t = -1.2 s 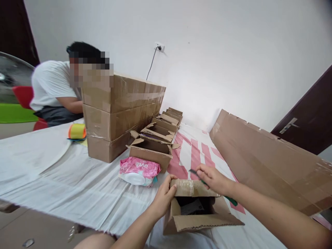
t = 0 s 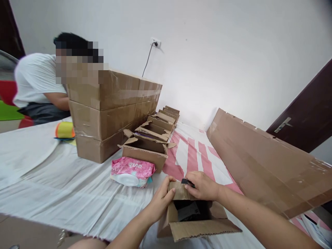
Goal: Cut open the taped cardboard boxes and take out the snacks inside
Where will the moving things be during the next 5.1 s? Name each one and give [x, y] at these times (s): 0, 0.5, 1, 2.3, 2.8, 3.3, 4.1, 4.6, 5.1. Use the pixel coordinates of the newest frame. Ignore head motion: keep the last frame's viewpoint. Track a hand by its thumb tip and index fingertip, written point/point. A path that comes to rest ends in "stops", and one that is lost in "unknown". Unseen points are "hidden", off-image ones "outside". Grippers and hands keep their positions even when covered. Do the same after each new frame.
small brown cardboard box: [192, 211] [192, 211] [192, 211] [188, 210] [191, 210] [191, 208] [190, 208] [187, 206] [186, 206]
green utility knife: [198, 187] [196, 183] [204, 182] outside outside outside [255, 235] [218, 203] [214, 202]
left hand: [176, 188]/[176, 184] [175, 189]/[176, 185] [175, 188]/[176, 185] [173, 187]/[172, 181] [171, 193]/[170, 177] [181, 209]/[185, 203] [176, 197]/[182, 188] [177, 198]/[183, 190] [176, 198]/[182, 192]
right hand: [187, 186]/[188, 187] [190, 181]/[189, 182] [193, 172]/[192, 172] outside outside outside [242, 217]/[240, 217] [202, 195]/[204, 193] [200, 195]/[202, 195]

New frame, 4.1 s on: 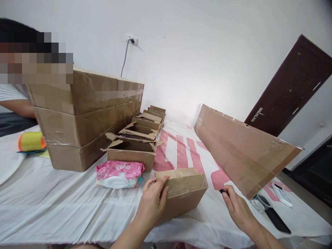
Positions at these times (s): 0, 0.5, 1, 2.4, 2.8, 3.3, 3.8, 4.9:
small brown cardboard box: [179, 194] [176, 193] [176, 193] [178, 195] [179, 195] [177, 195] [180, 194] [186, 198]
green utility knife: [233, 204] [204, 185] [200, 185] [202, 190] [204, 186] [191, 185] [204, 191] [246, 230]
left hand: [166, 187]/[170, 179] [166, 188]/[172, 180] [166, 188]/[171, 182] [165, 190]/[172, 183] [165, 190]/[171, 182] [164, 190]/[171, 181] [165, 187]/[168, 177] [166, 195]/[170, 200]
right hand: [224, 193]/[222, 193] [190, 182]/[191, 180] [188, 182]/[190, 182] [181, 184]/[188, 186] [183, 169]/[186, 177] [180, 187]/[177, 186] [190, 166]/[192, 169] [238, 230]/[238, 231]

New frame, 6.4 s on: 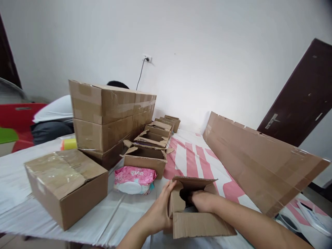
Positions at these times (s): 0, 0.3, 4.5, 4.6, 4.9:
small brown cardboard box: [196, 210] [203, 216] hidden [144, 182] [150, 167]
green and white drink carton: hidden [195, 199] [189, 192] stops
left hand: [177, 221]/[176, 182] [182, 229]/[178, 183] unknown
right hand: [197, 209]/[190, 207] [204, 206]/[194, 191] [194, 193]/[193, 186] stops

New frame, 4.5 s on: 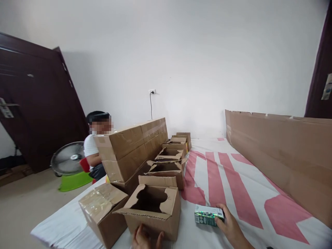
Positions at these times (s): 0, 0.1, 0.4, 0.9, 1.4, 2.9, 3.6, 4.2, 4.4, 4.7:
small brown cardboard box: hidden [154, 208] [160, 191] [163, 177] stops
green and white drink carton: [209, 216] [209, 216] [209, 217] [208, 216] [207, 217] [156, 194] stops
small cardboard box with glossy tape: [104, 213] [104, 213] [104, 213] [104, 213] [104, 213] [110, 216] [194, 228] [200, 222] stops
right hand: [216, 216]/[216, 207] [216, 217]/[216, 207] [216, 218]/[215, 207] [216, 217]/[215, 207] [214, 223]/[213, 206] [213, 224]/[210, 216] [227, 211]/[214, 203] [225, 205]/[216, 205] [225, 204]/[214, 205] [229, 196]/[218, 200]

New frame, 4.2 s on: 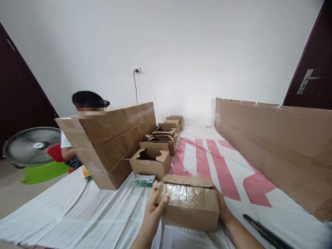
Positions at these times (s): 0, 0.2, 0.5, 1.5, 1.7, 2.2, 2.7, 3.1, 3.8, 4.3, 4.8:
green utility knife: [265, 232] [265, 232] [265, 232] [246, 195] [243, 190] [171, 175] [170, 182] [178, 186] [252, 228] [228, 237] [228, 237]
left hand: [166, 196]/[168, 187] [165, 195]/[167, 186] [163, 199]/[164, 188] [168, 205]/[166, 190] [168, 205]/[166, 190] [167, 204]/[161, 189] [168, 204]/[161, 189] [168, 203]/[162, 189] [166, 204]/[160, 188] [159, 212]/[166, 214] [153, 206]/[152, 193]
right hand: [212, 187]/[204, 187] [212, 186]/[202, 187] [217, 179]/[206, 182] [250, 219]/[245, 211] [230, 182]/[226, 171] [170, 181]/[167, 178] [174, 181]/[173, 181] [178, 187]/[178, 187] [249, 229]/[237, 224] [204, 180]/[205, 179] [200, 239]/[196, 215]

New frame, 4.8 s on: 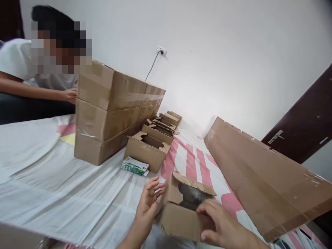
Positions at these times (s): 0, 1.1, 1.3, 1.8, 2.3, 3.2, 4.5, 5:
small cardboard box with glossy tape: [187, 207] [192, 212] [192, 208] [191, 206] [189, 208] [192, 210] stops
left hand: [159, 196]/[157, 183] [175, 232]/[179, 206] [171, 210]/[176, 209] [172, 201]/[175, 199] [171, 200]/[172, 201] [171, 199]/[172, 200] [166, 202]/[173, 187] [168, 201]/[175, 188]
right hand: [201, 239]/[198, 216] [215, 229]/[204, 206] [231, 207]/[213, 203] [206, 193]/[204, 181] [212, 213]/[209, 213] [218, 215]/[217, 219] unknown

